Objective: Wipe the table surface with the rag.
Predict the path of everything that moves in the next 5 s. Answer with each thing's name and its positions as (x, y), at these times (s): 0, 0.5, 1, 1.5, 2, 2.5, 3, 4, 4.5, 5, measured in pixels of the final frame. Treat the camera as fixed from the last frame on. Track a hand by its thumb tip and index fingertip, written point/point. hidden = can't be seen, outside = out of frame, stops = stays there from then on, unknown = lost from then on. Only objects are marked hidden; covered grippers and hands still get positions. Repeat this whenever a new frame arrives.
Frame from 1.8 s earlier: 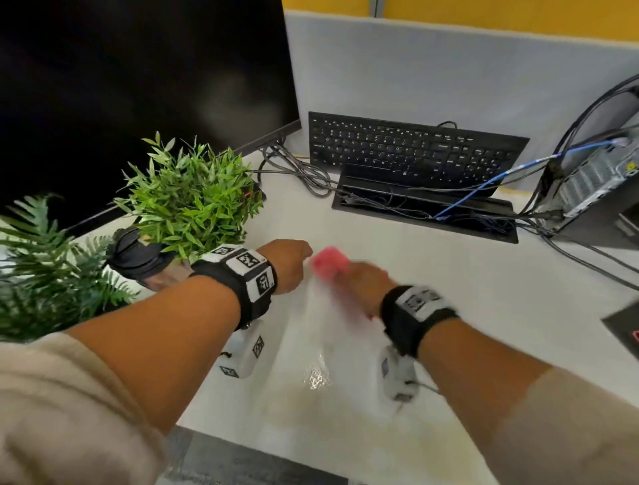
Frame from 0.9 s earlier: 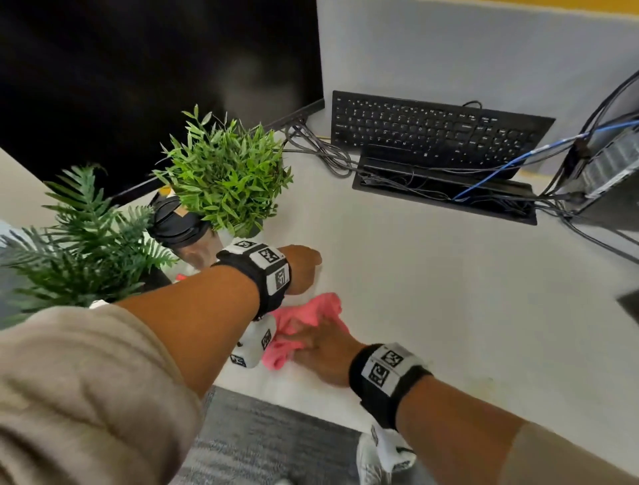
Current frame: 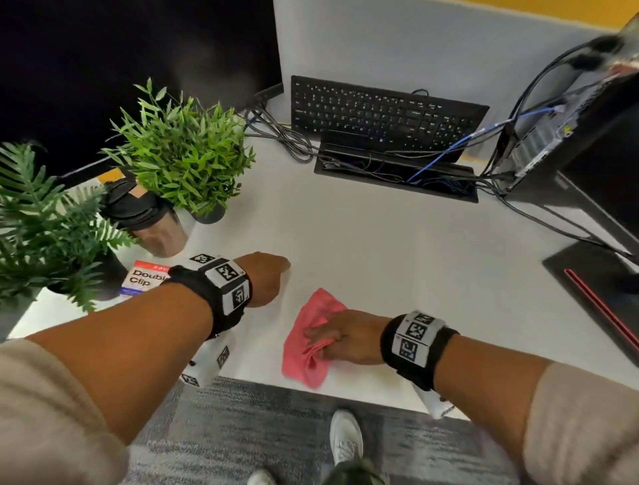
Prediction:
pink rag: (312, 338) (411, 402) (389, 324) (435, 441) (452, 349) (515, 370) (315, 427) (243, 484) (439, 371) (388, 407)
left hand: (272, 276)/(287, 259) (300, 297)/(313, 286) (321, 294)/(331, 286) (327, 307)/(333, 295) (359, 327)/(372, 312) (366, 338)/(385, 323) (312, 336)/(334, 321) (277, 326)/(298, 312) (288, 347)/(292, 337) (170, 316)/(179, 314)
right hand: (316, 351)/(304, 347) (408, 374)/(421, 391) (377, 323)/(368, 316) (423, 423)/(420, 431) (458, 361)/(445, 357) (495, 375)/(477, 367) (324, 413)/(313, 396) (275, 439)/(267, 448) (401, 409)/(420, 382) (226, 302)/(223, 297)

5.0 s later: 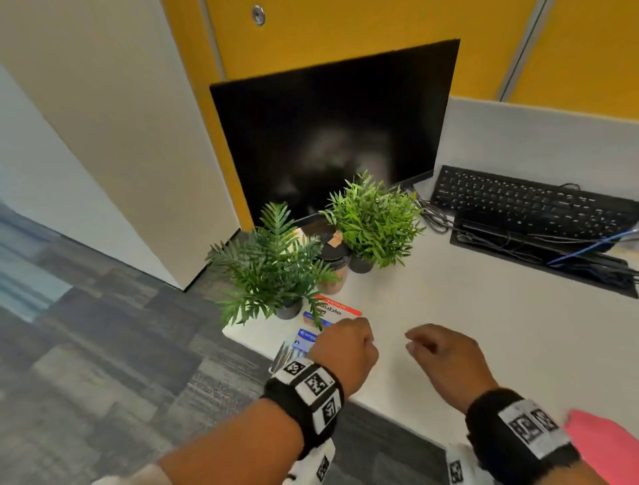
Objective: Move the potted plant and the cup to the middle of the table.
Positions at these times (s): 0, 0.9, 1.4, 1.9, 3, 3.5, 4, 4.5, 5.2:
potted fern plant: (272, 270) (275, 272) (266, 265) (438, 218) (468, 232) (473, 226) (478, 219) stops
left hand: (371, 342)/(369, 343) (275, 307)/(266, 297) (282, 303)/(265, 295) (478, 280)/(453, 267) (469, 251)/(453, 247) unknown
right hand: (408, 342)/(403, 337) (294, 287)/(292, 294) (293, 285)/(294, 283) (479, 236)/(469, 218) (478, 252)/(477, 249) unknown

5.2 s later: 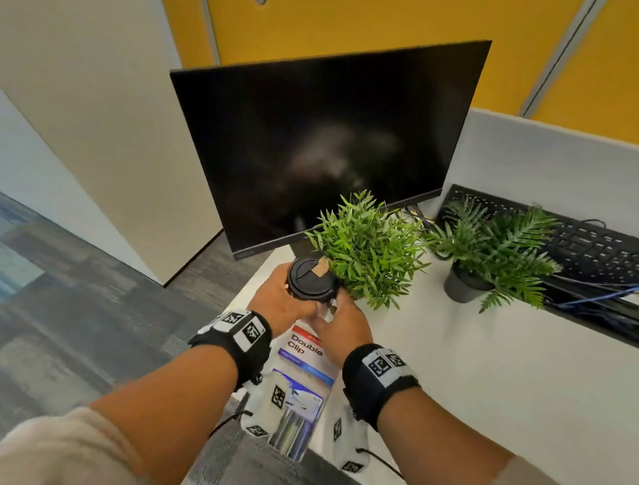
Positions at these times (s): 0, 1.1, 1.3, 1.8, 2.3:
potted fern plant: (489, 255) (489, 255) (489, 255) (484, 253) (471, 255)
coffee cup with black lid: (313, 287) outside (599, 340) (549, 294) (544, 285)
left hand: (318, 307)/(315, 274) (577, 396)/(570, 392) (496, 360)/(493, 347) (484, 301)/(463, 283) (460, 291)/(440, 289)
right hand: (311, 310)/(322, 284) (595, 384)/outside (571, 350)/(629, 315) (528, 304)/(565, 274) (522, 296)/(558, 266)

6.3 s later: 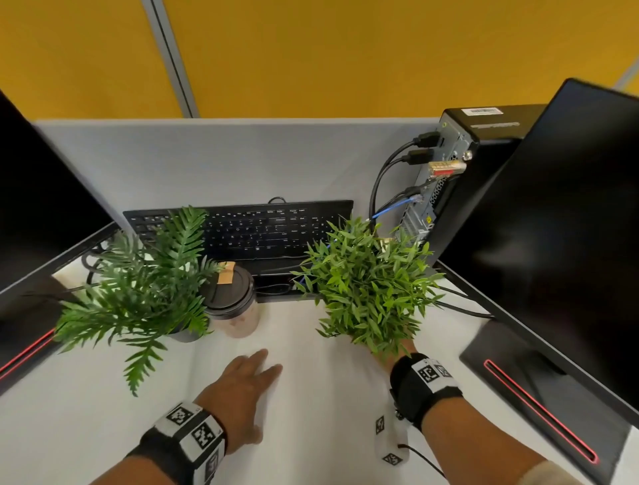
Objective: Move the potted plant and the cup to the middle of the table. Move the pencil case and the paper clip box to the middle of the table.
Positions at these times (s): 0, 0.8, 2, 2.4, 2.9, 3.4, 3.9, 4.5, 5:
bushy light green potted plant: (369, 285) (387, 274) stops
pencil case with pen print: hidden hidden outside outside outside outside outside outside (256, 439)
left hand: (265, 427)/(283, 356) outside outside outside outside outside outside outside (218, 462)/outside
right hand: (377, 323)/(379, 314) outside outside outside outside outside outside outside (289, 435)/(297, 431)

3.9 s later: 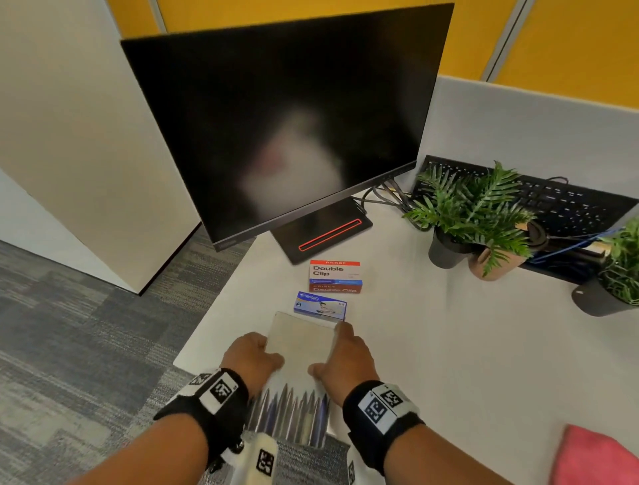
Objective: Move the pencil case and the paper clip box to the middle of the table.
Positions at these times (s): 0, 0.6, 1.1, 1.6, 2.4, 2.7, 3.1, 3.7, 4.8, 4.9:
pencil case with pen print: (296, 378) (528, 319) (631, 329) (559, 314) (542, 307) stops
Double Clip box: (335, 276) (335, 276) (335, 276) (335, 276) (335, 276) (335, 276) (335, 276) (341, 275) (474, 297) (480, 295)
left hand: (280, 361)/(272, 350) (476, 271)/(482, 261) (587, 335)/(583, 348) (499, 356)/(498, 306) (488, 358)/(495, 307) (488, 359)/(495, 308) (475, 338)/(470, 314) (334, 285)/(328, 266) (461, 304)/(458, 276) (468, 303)/(465, 277)
right hand: (310, 365)/(336, 327) (519, 341)/(506, 302) outside/(627, 348) (576, 320)/(588, 336) (536, 342)/(536, 298) (538, 342)/(539, 294) (505, 325)/(505, 333) (362, 290)/(357, 261) (500, 311)/(497, 287) (504, 309)/(500, 283)

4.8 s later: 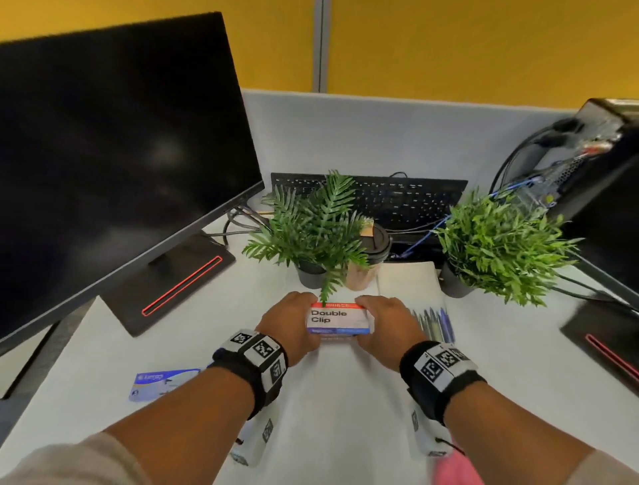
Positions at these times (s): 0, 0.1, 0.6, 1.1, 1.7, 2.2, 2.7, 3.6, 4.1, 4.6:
Double Clip box: (338, 319) (346, 313) (353, 307) stops
small blue staples box: (163, 384) (163, 384) (163, 384) (163, 384) (183, 391) (325, 349) (343, 339) (350, 340) (349, 340) (344, 338)
left hand: (320, 335)/(317, 301) (330, 329)/(326, 299) (337, 317)/(330, 289) (255, 345)/(263, 324) (160, 409)/(171, 384) (263, 416)/(263, 351) (270, 412)/(268, 345) (272, 413)/(272, 345) (272, 411)/(271, 345) (268, 414)/(267, 347)
right hand: (359, 331)/(356, 303) (366, 325)/(362, 295) (369, 321)/(365, 298) (340, 343)/(336, 341) (204, 400)/(205, 386) (346, 357)/(339, 349) (365, 349)/(356, 338) (370, 316)/(373, 317) (358, 352)/(363, 348) (360, 343)/(363, 345)

